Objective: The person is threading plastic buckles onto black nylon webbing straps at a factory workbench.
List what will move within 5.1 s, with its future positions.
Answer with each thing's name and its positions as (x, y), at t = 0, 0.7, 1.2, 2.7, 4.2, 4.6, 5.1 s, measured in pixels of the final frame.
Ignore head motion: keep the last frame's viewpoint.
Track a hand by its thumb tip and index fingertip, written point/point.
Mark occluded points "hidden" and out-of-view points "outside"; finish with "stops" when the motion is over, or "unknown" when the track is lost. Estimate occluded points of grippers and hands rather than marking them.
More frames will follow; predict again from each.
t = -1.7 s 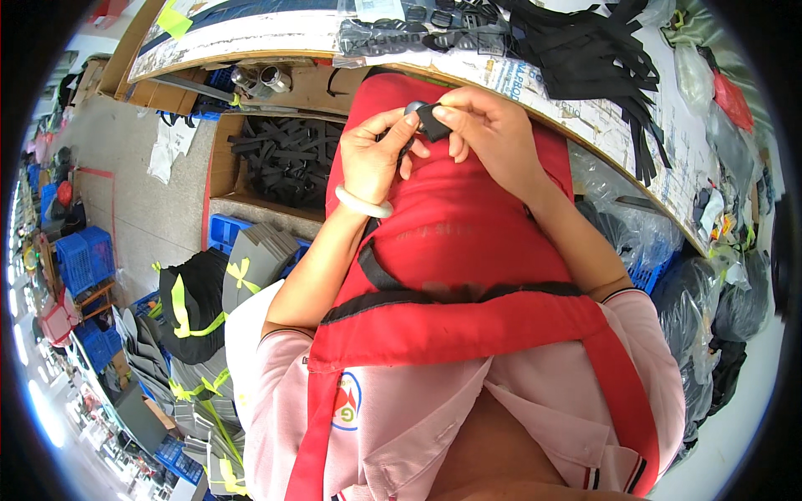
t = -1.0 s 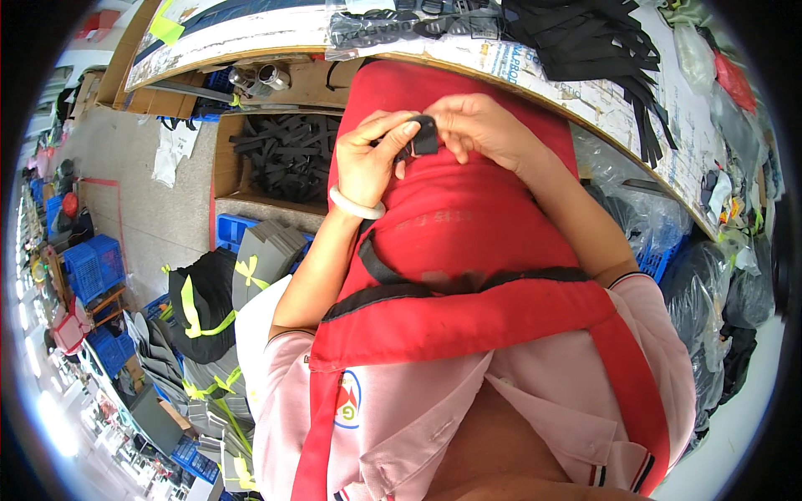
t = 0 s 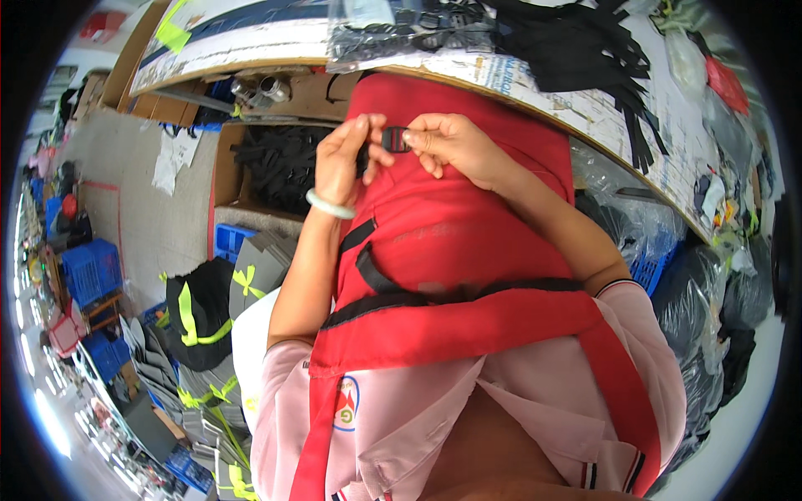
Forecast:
black plastic buckle: (395, 139) (427, 136) (441, 106) (430, 115) hidden hidden hidden
black webbing strap: hidden (544, 79) (521, 52) (458, 140) (368, 131) hidden hidden
black plastic buckle: hidden hidden hidden hidden (265, 152) (363, 134) (406, 117)
left hand: (358, 119)/(385, 130) (419, 128)/(429, 142) (433, 110)/(442, 114) (422, 119)/(433, 119) (258, 158)/(263, 143) (356, 140)/(358, 126) (399, 129)/(405, 124)
right hand: (409, 138)/(405, 148) (560, 72)/(551, 60) (531, 65)/(523, 51) (449, 114)/(438, 116) (459, 109)/(457, 105) (524, 56)/(523, 49) (425, 118)/(422, 135)

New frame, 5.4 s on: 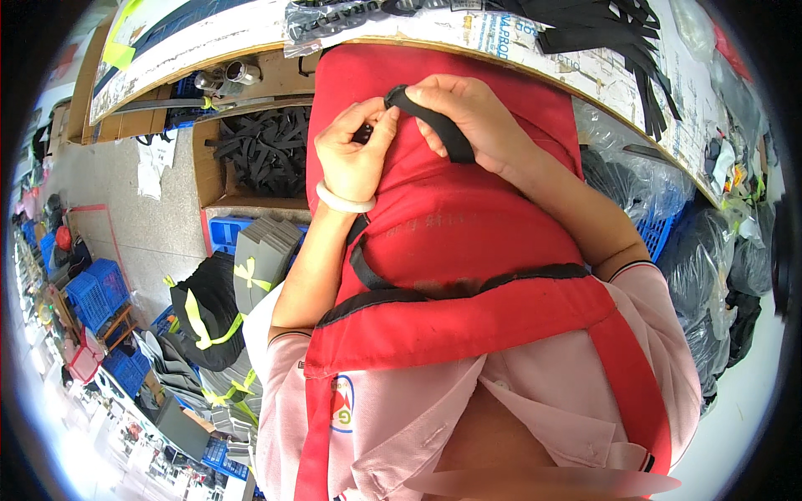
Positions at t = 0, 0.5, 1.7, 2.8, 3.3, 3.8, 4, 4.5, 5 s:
black webbing strap: (441, 128) (432, 142) (337, 111) hidden hidden hidden hidden hidden hidden
black plastic buckle: (362, 133) (381, 150) (211, 180) (366, 96) (384, 105) (377, 92) (377, 89) (387, 103) (349, 145)
black webbing strap: hidden hidden hidden (414, 130) (417, 120) (378, 109) (398, 110) (401, 130) (369, 109)
left hand: (393, 113)/(390, 103) (378, 103)/(401, 109) (198, 183)/(198, 169) (378, 105)/(392, 93) (383, 113)/(387, 109) (366, 110)/(378, 101) (366, 102)/(371, 90) (376, 113)/(373, 99) (327, 151)/(328, 134)
right hand: (417, 88)/(409, 108) (413, 96)/(403, 97) (507, 22)/(503, 15) (393, 102)/(387, 114) (397, 82)/(382, 89) (397, 105)/(392, 100) (403, 102)/(406, 107) (406, 122)/(413, 127) (396, 80)/(391, 90)

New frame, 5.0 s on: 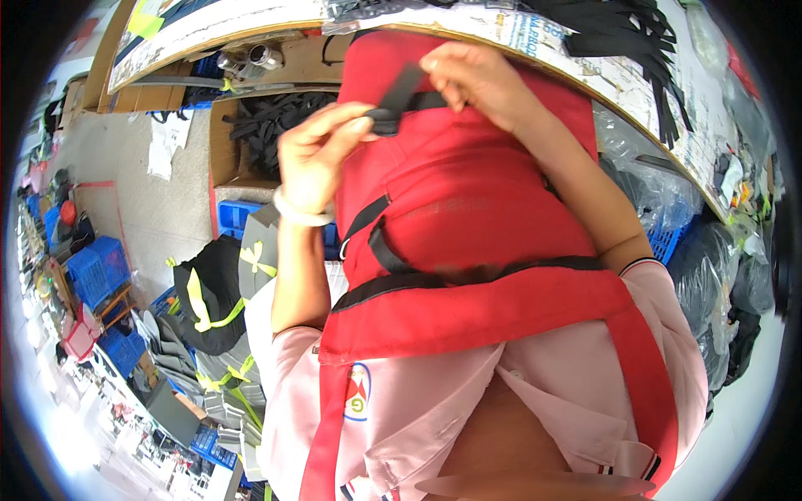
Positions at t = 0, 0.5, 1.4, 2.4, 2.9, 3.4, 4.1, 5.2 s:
clear plastic bag of buckles: (399, 9) (399, 9) outside outside stops
handful of black plastic buckles: hidden hidden hidden outside outside outside (415, 109) (436, 121)
black plastic buckle: hidden hidden hidden hidden hidden hidden (457, 163) (474, 88)
left hand: (360, 125)/(361, 109) (317, 57)/(295, 33) outside outside outside outside (403, 69)/(437, 77) (441, 83)/(458, 90)
right hand: (431, 65)/(425, 75) (428, 104)/(426, 108) (434, 104)/(433, 108) (436, 99)/(434, 102) (436, 97)/(435, 101) (489, 31)/(478, 34) (463, 163)/(453, 162) (486, 91)/(476, 95)

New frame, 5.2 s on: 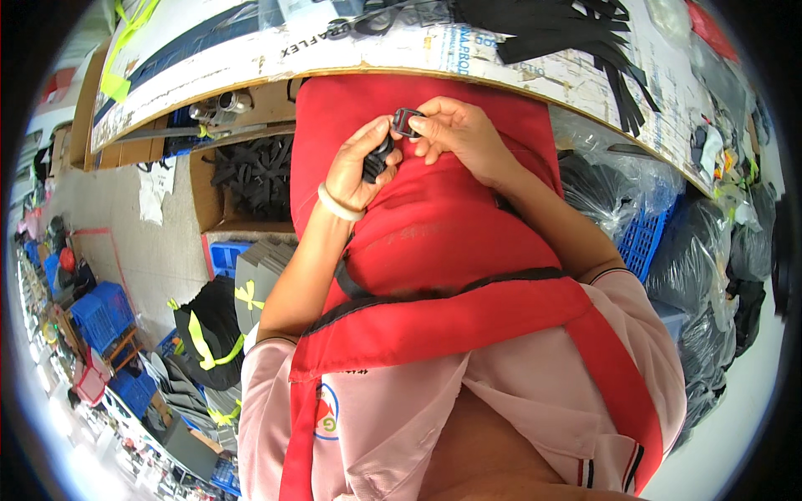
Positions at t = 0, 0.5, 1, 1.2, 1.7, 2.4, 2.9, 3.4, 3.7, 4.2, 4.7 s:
handful of black plastic buckles: (376, 160) (379, 161) (371, 155) (367, 154) (365, 152) (350, 140) (343, 139) (359, 163) (354, 156) (337, 171) (285, 193)
black plastic buckle: (406, 121) (403, 122) (404, 128) (398, 126) (395, 125) (384, 114) (378, 105) (373, 122) (370, 119) (370, 148) hidden
black webbing strap: hidden hidden (432, 32) (432, 32) (432, 83) (431, 155) (421, 148) (411, 152) (391, 130) (371, 123) hidden
black webbing strap: hidden hidden (452, 53) (443, 61) (474, 54) stops
left hand: (375, 122)/(393, 125) (395, 133)/(399, 131) (398, 137)/(399, 136) (391, 135)/(393, 134) (388, 135)/(390, 131) (379, 133)/(379, 124) (373, 130)/(367, 121) (360, 122)/(374, 120) (366, 123)/(367, 114) (354, 152)/(357, 139) (309, 187)/(283, 150)
right hand: (417, 122)/(410, 127) (490, 77)/(491, 65) (454, 65)/(450, 52) (450, 61)/(447, 48) (408, 15)/(407, 2) (403, 123)/(403, 135) (395, 113)/(393, 99) (387, 122)/(383, 119) (397, 127)/(413, 141) (379, 126)/(386, 143) (337, 165)/(334, 165)

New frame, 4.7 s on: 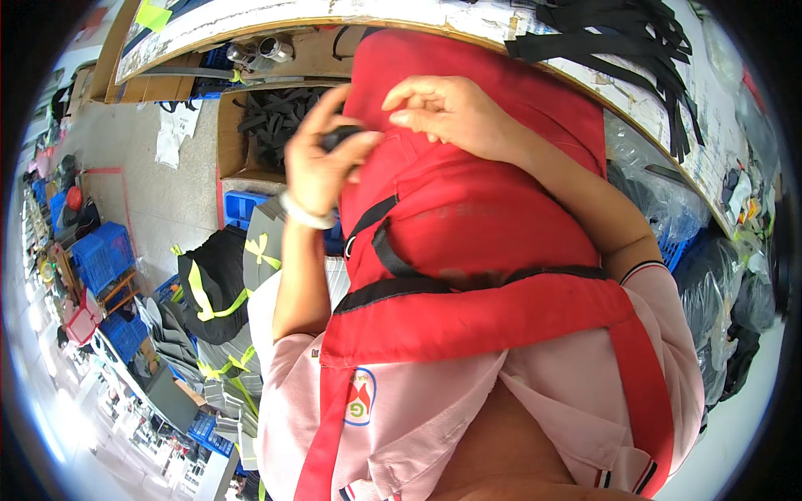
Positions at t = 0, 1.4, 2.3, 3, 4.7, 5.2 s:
handful of black plastic buckles: (338, 139) (438, 134) (432, 114) (429, 108) (414, 164) (429, 143)
black webbing strap: (558, 45) (533, 51) (497, 125) (476, 115) hidden hidden
black plastic buckle: hidden (473, 109) (463, 82) (464, 87) hidden hidden
black plastic buckle: hidden hidden hidden hidden (443, 133) (457, 112)
black webbing strap: hidden hidden (564, 51) (564, 51) (564, 51) (544, 42)
left hand: (368, 138)/(344, 94) (464, 112)/(468, 120) (458, 105)/(457, 87) (455, 90)/(456, 83) (439, 126)/(450, 143) (446, 108)/(457, 121)
right hand: (405, 119)/(399, 119) (548, 49)/(547, 38) (488, 81)/(472, 93) (485, 103)/(486, 97) (456, 128)/(434, 121) (531, 54)/(530, 37)

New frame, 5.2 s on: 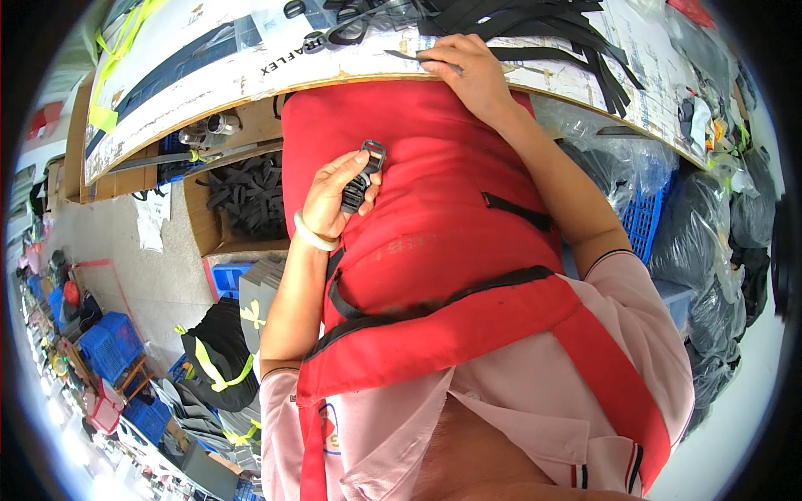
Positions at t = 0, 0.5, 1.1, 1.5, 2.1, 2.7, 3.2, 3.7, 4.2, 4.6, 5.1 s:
handful of black plastic buckles: (355, 192) (353, 189) (352, 189) (354, 188) (355, 182) (347, 168) (350, 180) (344, 173) (179, 267) (323, 214) (335, 186)
black plastic buckle: (372, 154) (367, 152) (365, 150) (366, 148) (358, 128) (361, 133) (362, 138) (361, 136) hidden hidden hidden
black webbing strap: (426, 59) (404, 75) (403, 78) (396, 76) (381, 185) (395, 167) (360, 153) (361, 159) (275, 179) hidden hidden
black plastic buckle: hidden hidden hidden hidden hidden hidden hidden hidden hidden (339, 176) (344, 154)
left hand: (361, 154)/(376, 162) (356, 153)/(371, 158) (356, 152)/(370, 159) (358, 151)/(373, 155) (354, 143)/(367, 137) (367, 148)/(364, 136) (350, 139)/(362, 135) (359, 145)/(359, 133) (190, 238)/(172, 217) (342, 191)/(323, 141) (333, 146)/(341, 145)
right hand: (432, 70)/(425, 53) (406, 64)/(401, 53) (411, 84)/(411, 63) (418, 73)/(411, 62) (381, 144)/(386, 146) (378, 122)/(372, 140) (379, 133)/(373, 126) (379, 128)/(381, 131) (360, 133)/(359, 140) (345, 168)/(346, 174) (378, 129)/(371, 114)

